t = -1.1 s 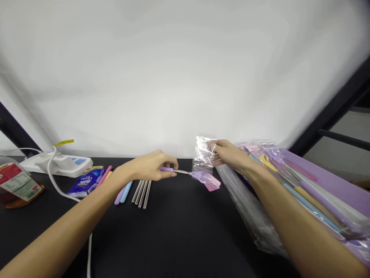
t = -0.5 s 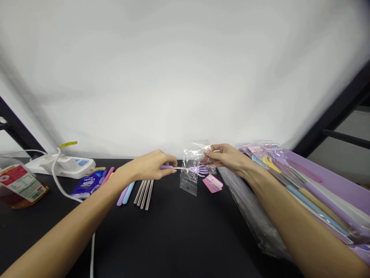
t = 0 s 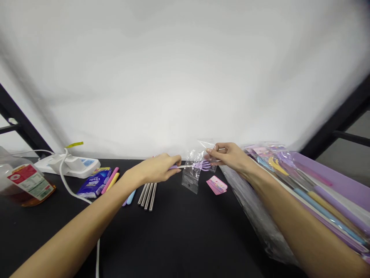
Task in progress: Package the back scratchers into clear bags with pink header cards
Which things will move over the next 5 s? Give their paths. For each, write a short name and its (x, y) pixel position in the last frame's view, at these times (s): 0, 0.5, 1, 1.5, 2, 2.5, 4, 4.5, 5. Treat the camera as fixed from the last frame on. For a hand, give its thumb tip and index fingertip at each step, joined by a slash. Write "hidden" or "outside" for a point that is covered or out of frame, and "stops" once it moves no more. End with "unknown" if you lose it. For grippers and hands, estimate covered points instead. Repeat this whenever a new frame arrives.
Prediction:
purple back scratcher: (178, 167) (181, 162) (183, 160) (185, 159) (185, 159) (194, 156) (202, 155) (195, 181) (199, 213)
clear plastic bag: (197, 161) (205, 157) (206, 155) (206, 157) (203, 152) (213, 145) (204, 152) (194, 181) (199, 214)
left hand: (180, 170)/(178, 169) (181, 167)/(179, 166) (187, 164)/(185, 163) (191, 161)/(187, 165) (192, 161)/(184, 165) (190, 156)/(185, 169) (193, 180)/(184, 166) (187, 153)/(187, 142) (189, 169)/(185, 146)
right hand: (205, 148)/(214, 156) (207, 144)/(213, 152) (202, 150)/(204, 150) (198, 152)/(198, 153) (204, 146)/(203, 149) (201, 148)/(201, 151) (195, 163)/(192, 152) (189, 178)/(189, 177) (208, 178)/(220, 180)

